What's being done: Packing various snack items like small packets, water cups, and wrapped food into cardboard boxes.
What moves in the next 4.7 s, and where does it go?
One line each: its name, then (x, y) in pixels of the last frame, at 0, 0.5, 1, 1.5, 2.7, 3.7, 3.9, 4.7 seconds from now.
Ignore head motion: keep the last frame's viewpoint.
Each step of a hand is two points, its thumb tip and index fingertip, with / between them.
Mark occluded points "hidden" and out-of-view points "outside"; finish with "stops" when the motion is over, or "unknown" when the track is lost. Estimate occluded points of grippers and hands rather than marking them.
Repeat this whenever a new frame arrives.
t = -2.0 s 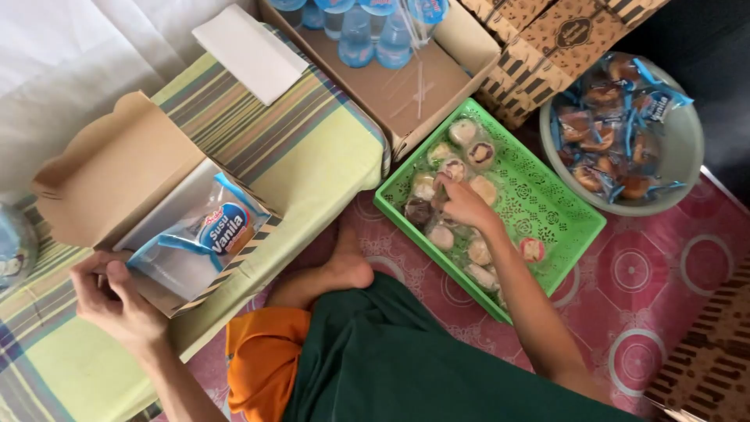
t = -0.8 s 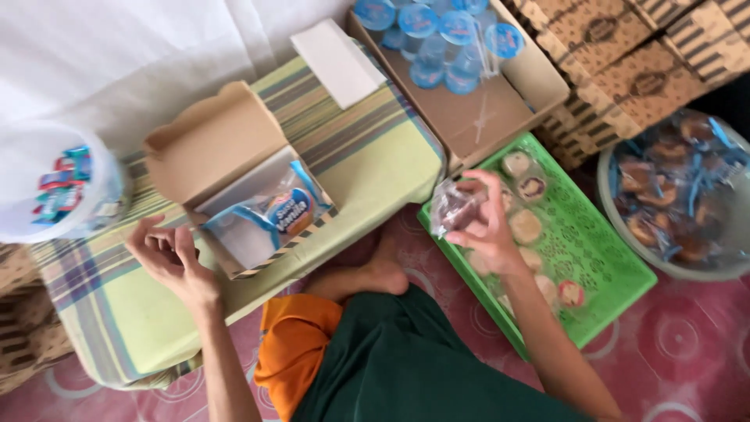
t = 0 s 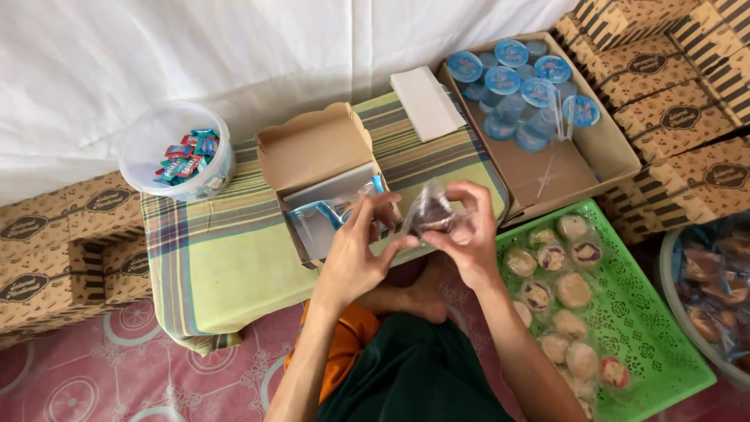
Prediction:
chocolate cupcake in clear wrapper: (431, 215) (437, 211) (439, 181) (436, 184) (375, 190) (355, 214) stops
blue Susu Vanila bun packet: (342, 211) (342, 211) (364, 218) (358, 189) (345, 185) stops
left hand: (419, 239)/(402, 198) (392, 223)/(395, 206) (365, 205)/(354, 192) (363, 191)/(352, 166) (286, 201)/(280, 190) (284, 198)/(278, 188) (298, 201)/(290, 197) (323, 212)/(318, 198)
right hand: (421, 234)/(456, 184) (433, 227)/(464, 179) (436, 197)/(460, 162) (428, 205)/(450, 165) (378, 208)/(388, 168) (360, 196)/(355, 183) (373, 186)/(368, 177) (379, 180)/(370, 182)

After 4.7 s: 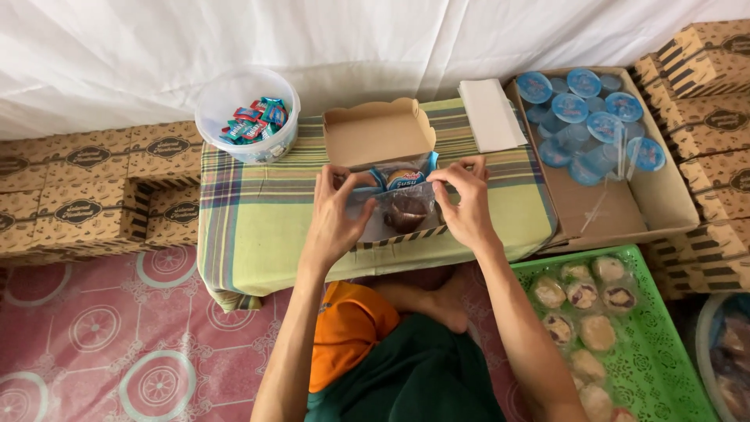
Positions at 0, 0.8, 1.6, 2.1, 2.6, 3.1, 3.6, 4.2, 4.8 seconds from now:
chocolate cupcake in clear wrapper: (407, 211) (405, 213) (401, 213) (391, 216) (389, 210) (407, 209) stops
left hand: (373, 202)/(373, 187) (330, 159)/(310, 141) (335, 162)/(321, 133) (333, 169)/(322, 141) (327, 172)/(326, 155) (322, 173)/(316, 155) (325, 167)/(321, 154) (275, 102)/(267, 86) (257, 138)/(268, 107)
right hand: (433, 182)/(424, 181) (433, 198)/(417, 188) (403, 188)/(405, 172) (378, 202)/(377, 173) (380, 188)/(371, 166) (445, 149)/(448, 145) (434, 142)/(435, 123) (437, 159)/(438, 169) (433, 158)/(422, 150)

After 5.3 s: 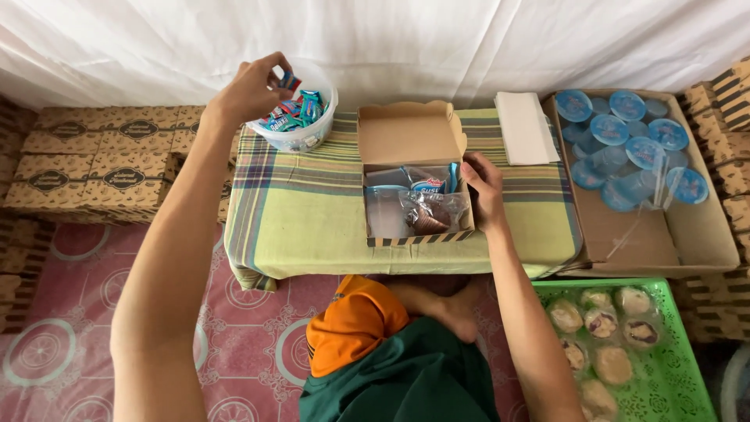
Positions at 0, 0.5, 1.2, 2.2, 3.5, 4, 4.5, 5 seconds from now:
red and blue Relaxa candy: (288, 83) (367, 117) (404, 160) (407, 190) (412, 196) stops
left hand: (288, 94)/(290, 77) (367, 137)/(360, 96) (390, 172)/(420, 153) (395, 201)/(415, 187) (421, 188)/(411, 181) (416, 204)/(415, 189) (421, 212)/(417, 193) (406, 179)/(400, 164)

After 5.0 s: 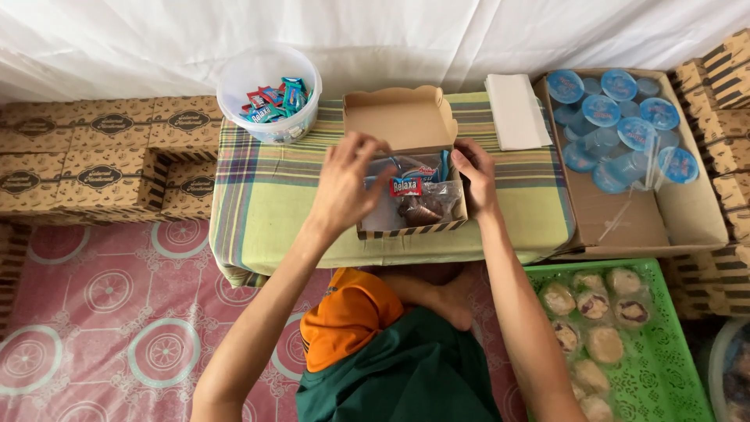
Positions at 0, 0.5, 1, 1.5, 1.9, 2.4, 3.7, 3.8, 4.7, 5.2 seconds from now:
patterned cardboard snack box: (404, 177) (405, 177) (408, 177) (411, 191) (410, 190) (409, 189) (411, 188) (412, 190) (420, 171) (285, 193)
left hand: (395, 171)/(389, 155) (342, 127)/(332, 120) (349, 160)/(336, 136) (340, 176)/(351, 162) (372, 206)/(371, 173) (391, 230)/(383, 193) (370, 173)/(355, 142) (369, 174)/(358, 143) (422, 201)/(345, 186) (274, 228)/(214, 231)
right hand: (454, 151)/(446, 151) (456, 152)/(448, 152) (479, 148)/(450, 135) (470, 150)/(443, 143) (462, 156)/(444, 148) (456, 159)/(442, 146) (437, 162)/(441, 137) (442, 186)/(440, 139) (476, 156)/(489, 140) (467, 161)/(434, 154)

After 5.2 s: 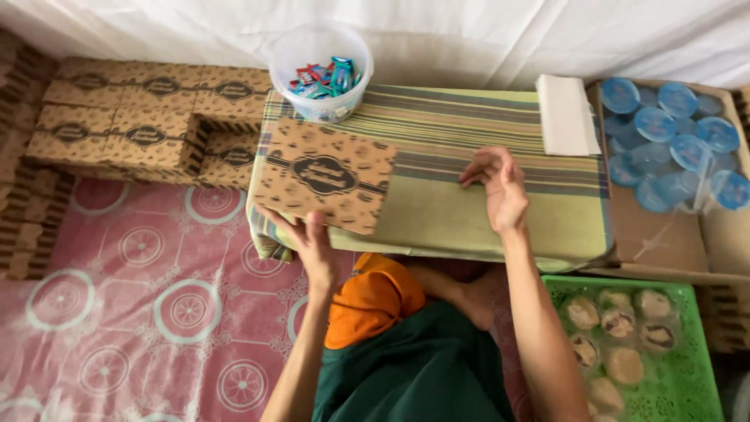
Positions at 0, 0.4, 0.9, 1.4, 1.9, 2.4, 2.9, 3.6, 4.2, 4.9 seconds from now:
patterned cardboard snack box: (325, 177) (183, 146) (216, 155) (212, 150) (212, 147) (235, 152) stops
left hand: (313, 210)/(255, 207) (173, 168)/(134, 191) (211, 169)/(175, 192) (209, 164)/(179, 183) (205, 162)/(163, 169) (261, 165)/(269, 164) (461, 168)/(459, 128) (535, 168)/(535, 137) (630, 246)/(646, 221) (618, 257)/(620, 228)
right hand: (513, 163)/(478, 152) (488, 162)/(465, 154) (469, 163)/(459, 151) (467, 167)/(461, 153) (464, 165)/(460, 153) (445, 172)/(444, 163) (494, 184)/(480, 133) (582, 146)/(548, 104) outside outside

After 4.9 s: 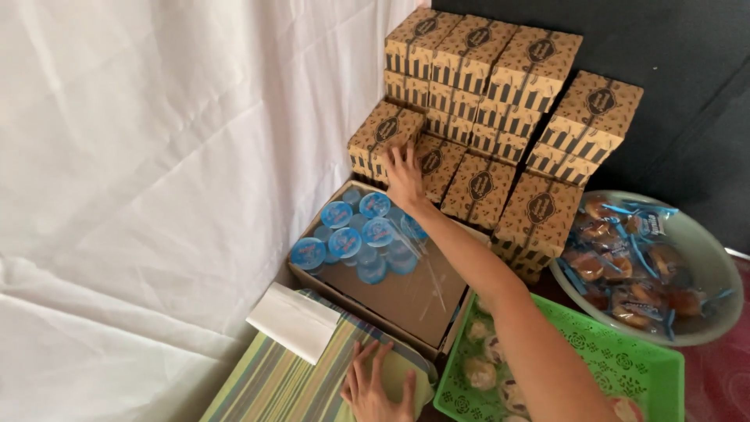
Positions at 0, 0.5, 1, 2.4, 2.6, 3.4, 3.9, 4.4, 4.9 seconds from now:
patterned cardboard snack box: (387, 137) (377, 163) (302, 339) outside outside outside outside outside outside
left hand: (416, 369)/(394, 346) (408, 367)/(390, 346) outside outside outside outside outside outside outside
right hand: (397, 177)/(386, 153) (378, 216)/(377, 187) outside/(309, 414) outside outside outside outside outside outside

